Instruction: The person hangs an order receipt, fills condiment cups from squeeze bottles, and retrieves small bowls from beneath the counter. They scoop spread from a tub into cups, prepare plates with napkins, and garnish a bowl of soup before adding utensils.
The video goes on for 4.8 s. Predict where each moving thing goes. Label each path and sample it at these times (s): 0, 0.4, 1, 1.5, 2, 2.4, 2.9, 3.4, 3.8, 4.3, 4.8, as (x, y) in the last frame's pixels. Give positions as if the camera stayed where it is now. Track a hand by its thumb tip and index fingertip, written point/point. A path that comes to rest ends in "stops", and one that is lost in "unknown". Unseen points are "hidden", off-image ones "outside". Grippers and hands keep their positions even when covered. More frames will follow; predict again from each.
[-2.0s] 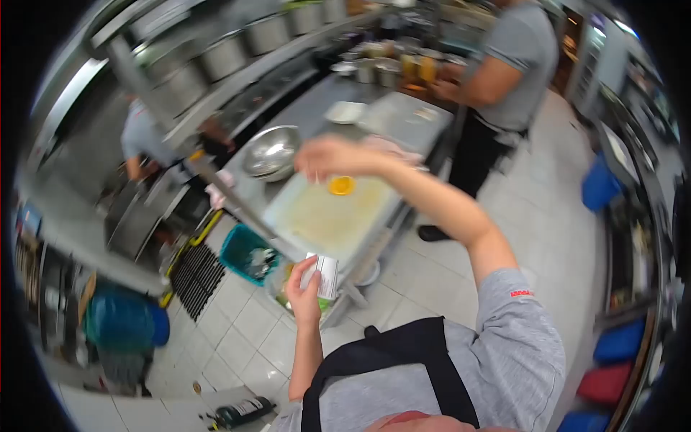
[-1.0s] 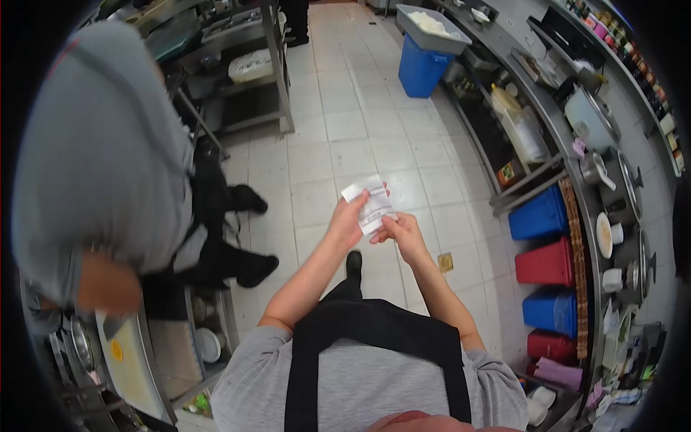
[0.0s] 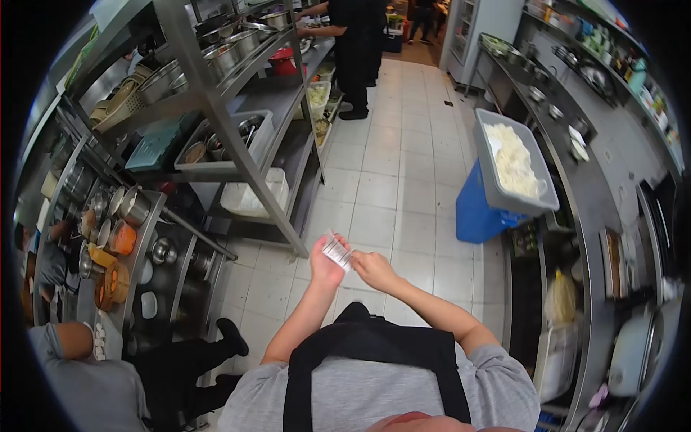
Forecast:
white paper order receipt: (337, 253) (353, 133) (345, 64) outside outside outside hidden hidden hidden hidden hidden
left hand: (327, 233)/(331, 233) (339, 129)/(349, 133) (337, 76)/(330, 76) (303, 94)/(300, 94) (301, 91)/(298, 93) (339, 88)/(335, 92) (432, 33)/(417, 35) (529, 82)/(505, 78) (595, 201)/(572, 189) (571, 424)/outside outside
right hand: (353, 263)/(357, 261) (365, 157)/(369, 160) (351, 78)/(353, 83) outside outside outside (364, 144)/(364, 148) (362, 218)/(360, 219) (346, 285)/(343, 282) outside outside

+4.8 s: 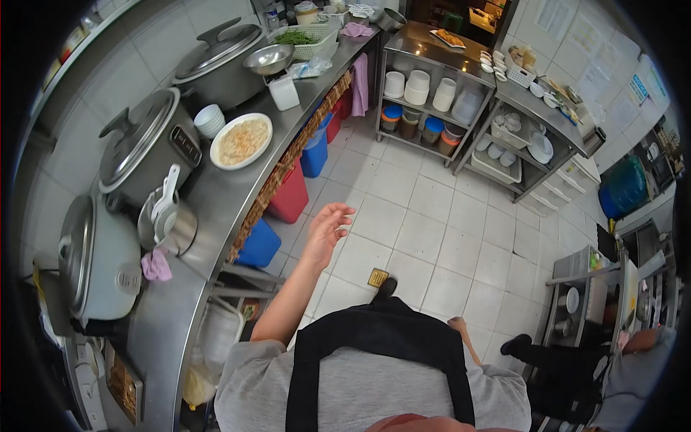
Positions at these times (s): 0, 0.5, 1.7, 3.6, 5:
small white kitchen scale: (284, 93) (284, 93) (295, 76) (296, 67) (296, 67)
clear plastic packet with blue print: (310, 68) (310, 68) (310, 62) (354, 34) (357, 38)
left hand: (338, 213)/(344, 207) (299, 100)/(279, 105) (302, 75)/(276, 76) (358, 50)/(358, 48) (468, 54)/(470, 52)
right hand: (447, 320)/(449, 323) (452, 195)/(457, 199) (323, 63)/(319, 66) (358, 36)/(362, 33) (517, 56)/(523, 54)

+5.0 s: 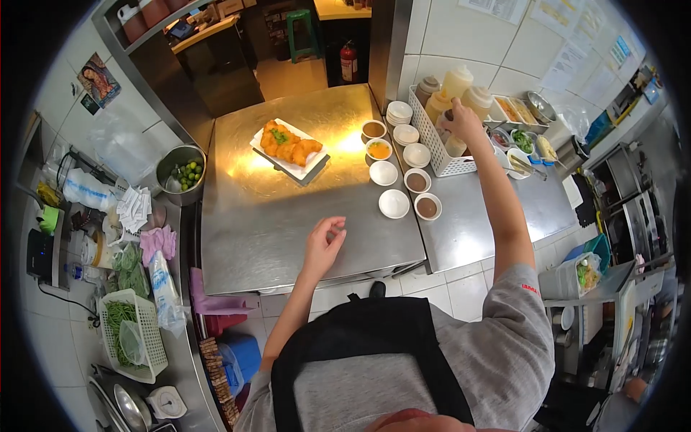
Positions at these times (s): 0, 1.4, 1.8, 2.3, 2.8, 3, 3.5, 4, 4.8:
large squeeze bottle of dark sauce: (452, 121) (424, 174) (419, 164) (418, 168) (426, 193) (427, 195) (429, 197) (431, 217) (448, 127)
left hand: (342, 232)/(342, 220) (347, 226)/(346, 206) unknown
right hand: (444, 119)/(456, 107) (434, 180)/(427, 155) (411, 168)/(408, 159) (417, 176)/(418, 161) (428, 202)/(423, 182) (429, 197)/(425, 188) (431, 198)/(429, 194) (428, 214)/(433, 198) (478, 123)/(481, 117)

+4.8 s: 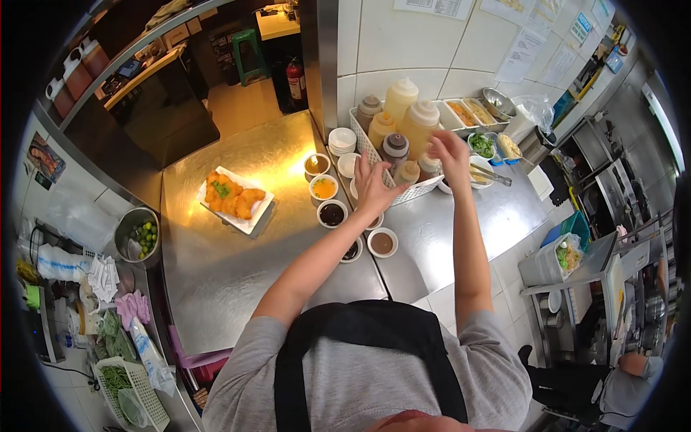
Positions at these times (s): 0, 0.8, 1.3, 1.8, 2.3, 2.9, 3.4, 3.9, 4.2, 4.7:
small squeeze bottle with yellowish cap: (407, 174) (357, 158) (287, 232) (289, 228) (299, 250) (306, 246) (410, 159) hidden hidden hidden
small squeeze bottle of reddish sauce: (429, 166) (464, 163) (386, 229) (381, 222) (389, 251) (393, 261) (440, 164) hidden hidden hidden
left hand: (405, 186)/(388, 166) (366, 164)/(348, 143) (313, 235)/(298, 215) (314, 235)/(301, 217) (319, 262)/(312, 236) (328, 250)/(321, 228) (422, 169)/(405, 144) (354, 225)/(345, 206) (208, 343)/(197, 338) (168, 390)/(159, 384)
right hand: (426, 146)/(430, 137) (460, 164)/(478, 147) (367, 235)/(372, 216) (366, 231)/(370, 214) (374, 265)/(378, 244) (380, 262)/(379, 241) (433, 163)/(448, 146) (384, 188)/(396, 163) (290, 254)/(284, 232) (170, 337)/(160, 327)

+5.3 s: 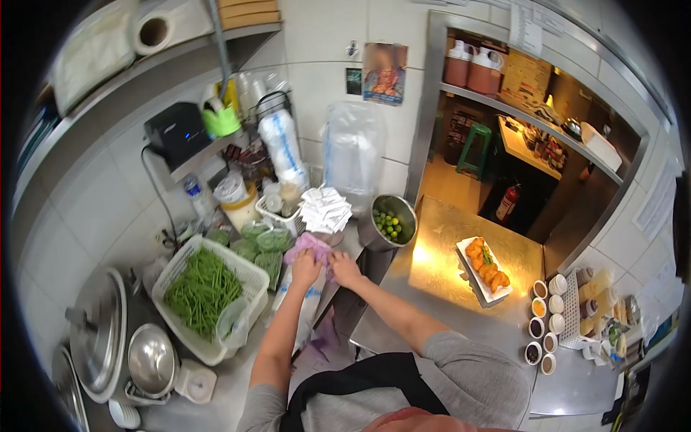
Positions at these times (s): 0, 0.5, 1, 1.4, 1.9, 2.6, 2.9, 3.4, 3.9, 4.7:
right hand: (336, 268)/(329, 252) (335, 265)/(333, 260) (338, 269)/(336, 264) (358, 296)/(356, 282) (344, 282)/(337, 268) (335, 272)/(332, 268) stops

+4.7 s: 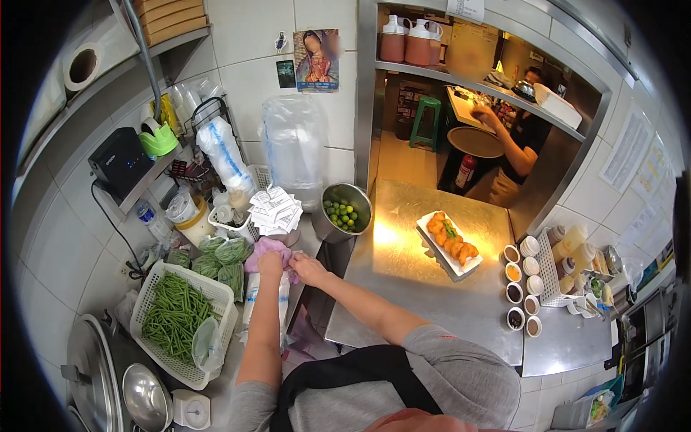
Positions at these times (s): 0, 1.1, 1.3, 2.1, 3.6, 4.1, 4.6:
crumpled pink cloth: (271, 257) (285, 258) (271, 255) (271, 255) hidden hidden hidden
small white sauce dish: (534, 285) (534, 285) (536, 285) (562, 317) (564, 340) hidden hidden
left hand: (278, 258)/(276, 257) (285, 252)/(278, 249) (332, 260)/(327, 258) (542, 290)/(537, 276) (515, 383)/(513, 374) (493, 420)/(493, 410) (511, 368)/(512, 356)
right hand: (299, 270)/(293, 264) (529, 320)/(530, 313) (538, 298)/(539, 292) (562, 328)/(563, 328) outside outside/(509, 428) (527, 367)/(529, 361)

